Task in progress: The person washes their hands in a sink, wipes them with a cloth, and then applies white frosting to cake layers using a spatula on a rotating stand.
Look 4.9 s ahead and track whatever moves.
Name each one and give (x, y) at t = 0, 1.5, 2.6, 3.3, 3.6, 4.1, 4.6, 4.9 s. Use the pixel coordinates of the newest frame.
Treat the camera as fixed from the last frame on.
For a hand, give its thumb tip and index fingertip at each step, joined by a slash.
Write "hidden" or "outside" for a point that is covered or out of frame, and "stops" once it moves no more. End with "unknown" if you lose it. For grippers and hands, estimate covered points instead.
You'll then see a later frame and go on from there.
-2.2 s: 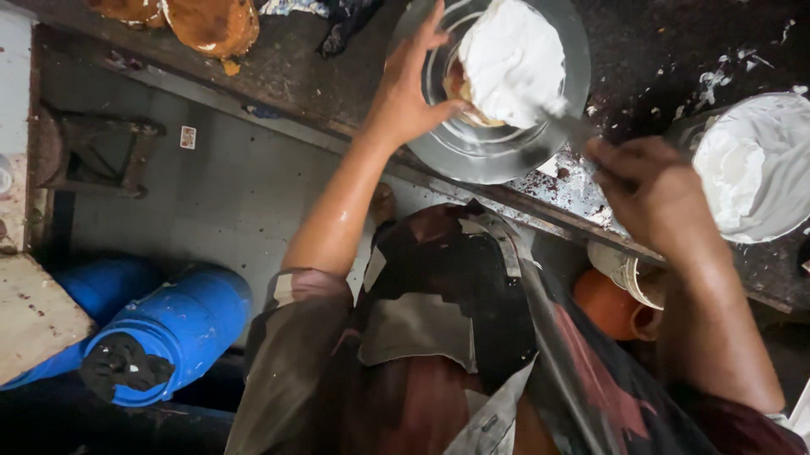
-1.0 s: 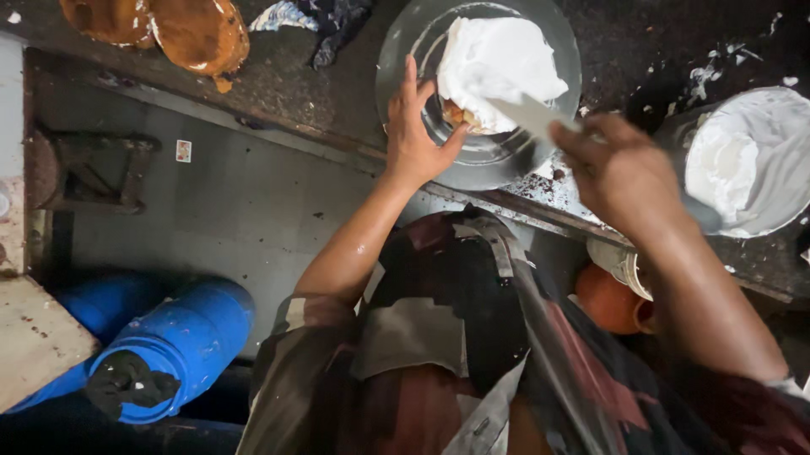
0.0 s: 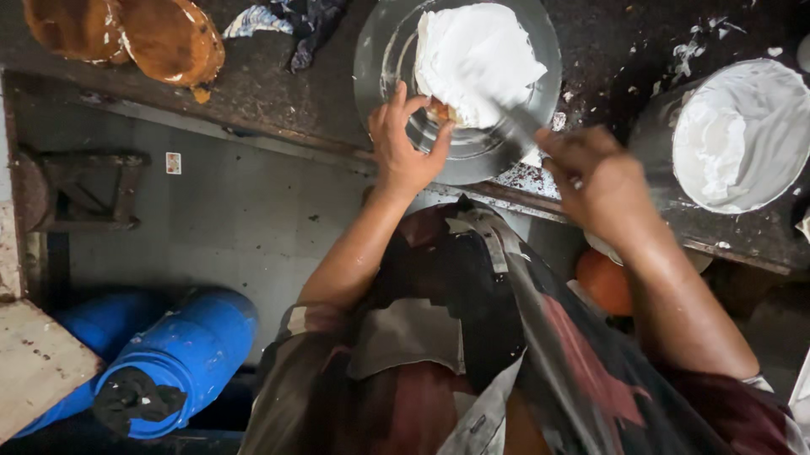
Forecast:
metal icing spatula with black handle: (525, 128) (548, 106) (561, 120) (536, 146) (614, 200) (710, 194) (679, 204) (679, 147)
round metal rotating cake stand: (457, 83) (457, 87) hidden (467, 97) (446, 89) (407, 80) (407, 80) (433, 101)
white frosted cake: (477, 64) (476, 69) hidden (482, 84) (452, 76) (388, 73) (388, 73) (435, 89)
left hand: (445, 123)/(396, 84) (456, 142)/(412, 111) unknown
right hand: (555, 158)/(547, 134) (558, 152)/(550, 124) (571, 168)/(563, 143) (562, 187)/(555, 158) (644, 234)/(630, 210) (763, 221)/(744, 203) (686, 206)/(675, 182) (723, 198)/(707, 154)

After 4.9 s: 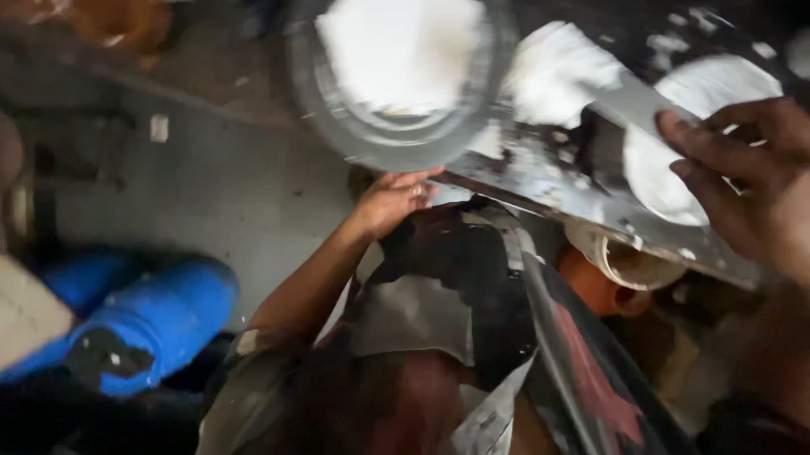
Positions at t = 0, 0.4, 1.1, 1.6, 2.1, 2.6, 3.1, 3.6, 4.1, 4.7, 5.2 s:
metal icing spatula with black handle: (639, 107) (411, 91) (417, 53) (423, 84) (423, 42) (426, 62) (415, 61) (588, 77) (752, 92) (694, 162) (678, 154)
round metal rotating cake stand: (399, 61) (450, 69) (453, 70) (459, 74) (466, 70) (465, 70) (468, 71) (465, 72) (421, 62) (390, 60) (397, 76)
white frosted cake: (400, 48) (466, 39) (456, 52) (463, 49) (471, 63) (465, 57) (470, 59) (482, 68) (434, 59) (371, 58) (401, 69)
left hand: (413, 188)/(419, 165) (398, 154)/(401, 145) (400, 141)/(409, 137) (390, 121)/(401, 119) (430, 161)/(437, 151) (410, 138)/(416, 130) (408, 136)/(412, 128) (403, 141)/(407, 129) (442, 183)/(453, 153) (624, 147)/(618, 139) (384, 170)/(409, 169)
right hand: (678, 160)/(665, 114) (488, 100)/(476, 81) (495, 75)/(491, 56) (493, 112)/(490, 103) (490, 59)/(489, 47) (493, 70)/(492, 61) (472, 54)/(466, 46) (469, 91)/(465, 82) (803, 190)/(786, 171) (705, 179)/(690, 164) (691, 195)/(680, 167)

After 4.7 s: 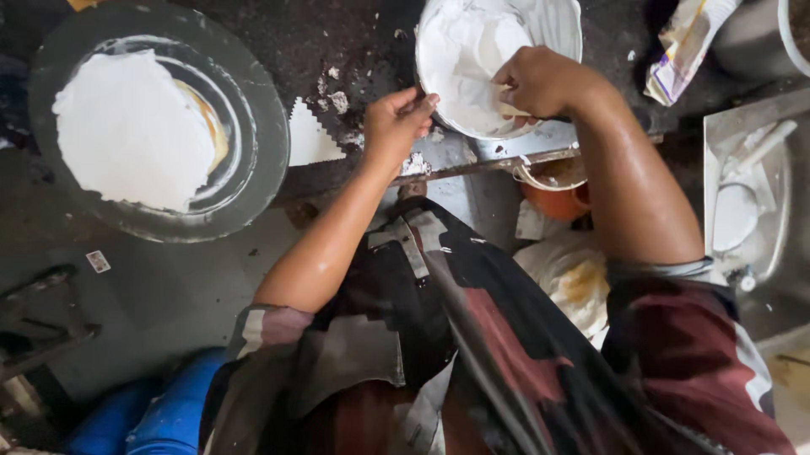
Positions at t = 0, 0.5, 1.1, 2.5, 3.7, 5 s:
metal icing spatula with black handle: (504, 86) (445, 97) (230, 99) (136, 114) (129, 90) (535, 141)
round metal rotating cake stand: (159, 121) (178, 132) (231, 112) (235, 114) (251, 104) (202, 127)
white frosted cake: (137, 129) (175, 125) (235, 99) (221, 107) (240, 98) (176, 132)
left hand: (434, 100)/(433, 93) (241, 214)/(268, 202) (250, 195)/(253, 180) (238, 185)/(248, 170) (240, 187)/(246, 168) (457, 117)/(447, 108)
right hand: (518, 98)/(505, 89) (472, 130)/(456, 107) (261, 136)/(238, 121) (181, 125)/(195, 114) (192, 122)/(203, 111) (553, 146)/(559, 150)

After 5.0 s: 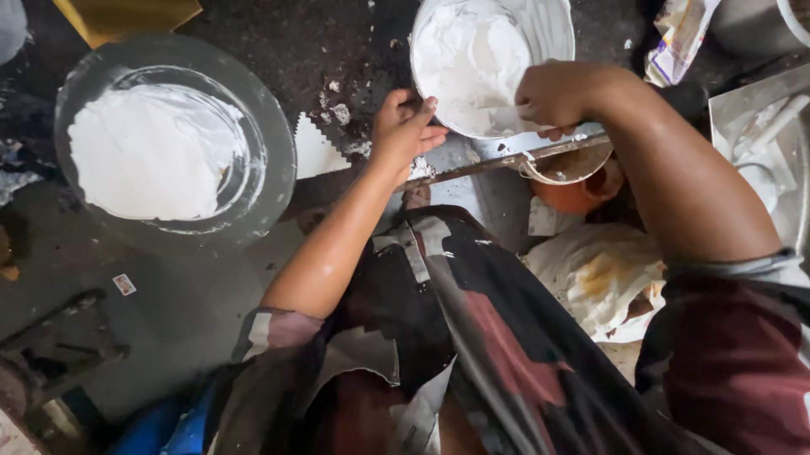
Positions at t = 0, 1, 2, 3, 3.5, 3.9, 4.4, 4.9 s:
metal icing spatula with black handle: (513, 116) (262, 90) (88, 142) (109, 151) (283, 136) (387, 127) (489, 118) (477, 134)
round metal rotating cake stand: (175, 144) (242, 120) (234, 119) (240, 124) (228, 124) (139, 165) stops
white frosted cake: (149, 152) (257, 100) (228, 110) (218, 114) (219, 112) (103, 173) stops
left hand: (431, 101)/(421, 95) (224, 202)/(225, 190) (227, 198)/(239, 186) (221, 202)/(220, 187) (202, 210)/(200, 191) (265, 228)/(261, 188) (418, 108)/(412, 101) (298, 217)/(293, 191)
right hand: (532, 118)/(538, 122) (308, 125)/(276, 113) (142, 155)/(143, 141) (151, 152)/(150, 139) (132, 104)/(140, 97) (466, 46)/(450, 37) (516, 116)/(510, 117) (478, 141)/(465, 134)

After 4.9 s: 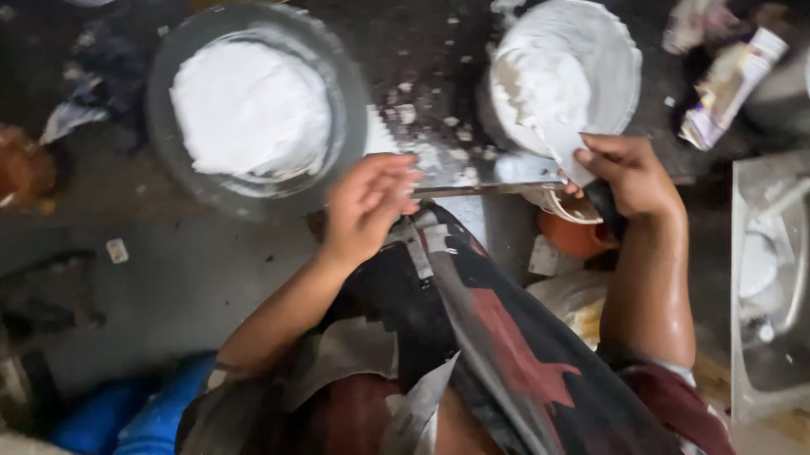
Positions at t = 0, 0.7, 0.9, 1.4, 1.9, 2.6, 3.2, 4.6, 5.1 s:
metal icing spatula with black handle: (572, 154) (353, 92) (264, 113) (245, 100) (232, 61) (243, 74) (230, 59) (235, 120) (253, 134)
round metal rotating cake stand: (257, 111) (348, 105) (357, 98) (357, 92) (359, 94) (356, 94) (352, 93) stops
white frosted cake: (247, 107) (340, 93) (344, 86) (332, 81) (336, 87) (334, 87) (333, 86) (327, 79) (331, 75)
left hand: (403, 182)/(404, 157) (279, 172)/(260, 150) (287, 163)/(277, 142) (299, 162)/(302, 145) (294, 159)/(297, 141) (297, 158)/(297, 143) (302, 162)/(309, 154) (275, 138)/(283, 122) (248, 110)/(265, 96)
right hand: (573, 160)/(559, 152) (386, 122)/(368, 101) (308, 122)/(300, 104) (278, 96)/(276, 84) (292, 79)/(290, 66) (301, 92)/(296, 77) (288, 86)/(285, 73) (278, 118)/(279, 110) (289, 122)/(292, 118)

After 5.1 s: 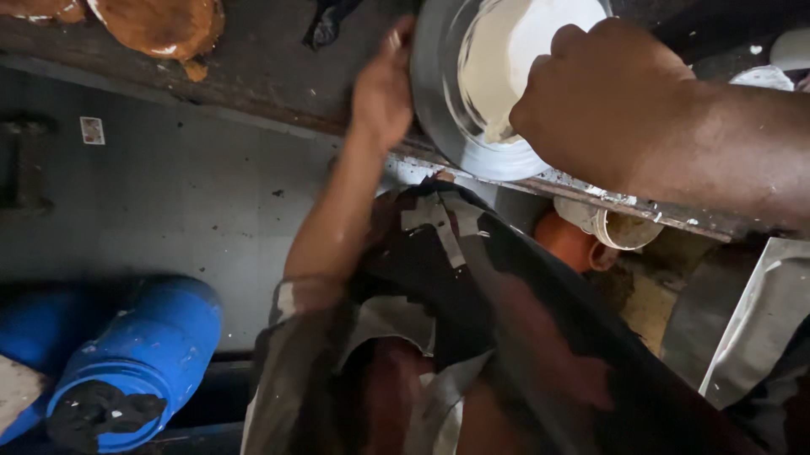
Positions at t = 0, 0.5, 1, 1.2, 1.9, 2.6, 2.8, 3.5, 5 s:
metal icing spatula with black handle: (509, 129) hidden hidden hidden (497, 61) (488, 42) hidden hidden (510, 118)
round metal rotating cake stand: (513, 76) (507, 78) (505, 77) (504, 78) (508, 72) (502, 65) (500, 61) (504, 72) (526, 73)
white frosted cake: (523, 57) (520, 60) (512, 60) (515, 57) (500, 61) (492, 52) (490, 49) (493, 60) (531, 52)
left hand: (419, 67)/(429, 52) (434, 98)/(434, 79) (422, 67)/(429, 51) (431, 101)/(434, 83) (439, 128)/(440, 116) (442, 138)/(444, 116) (445, 145)/(445, 124) (446, 146)/(448, 131) (435, 75)/(440, 59)
right hand: (581, 138)/(570, 129) (573, 147)/(560, 136) (574, 142)/(563, 128) (567, 142)/(558, 128) (568, 95)/(549, 76) (568, 80)/(539, 62) (560, 74)/(557, 61) (569, 91)/(548, 71) (576, 117)/(561, 107)

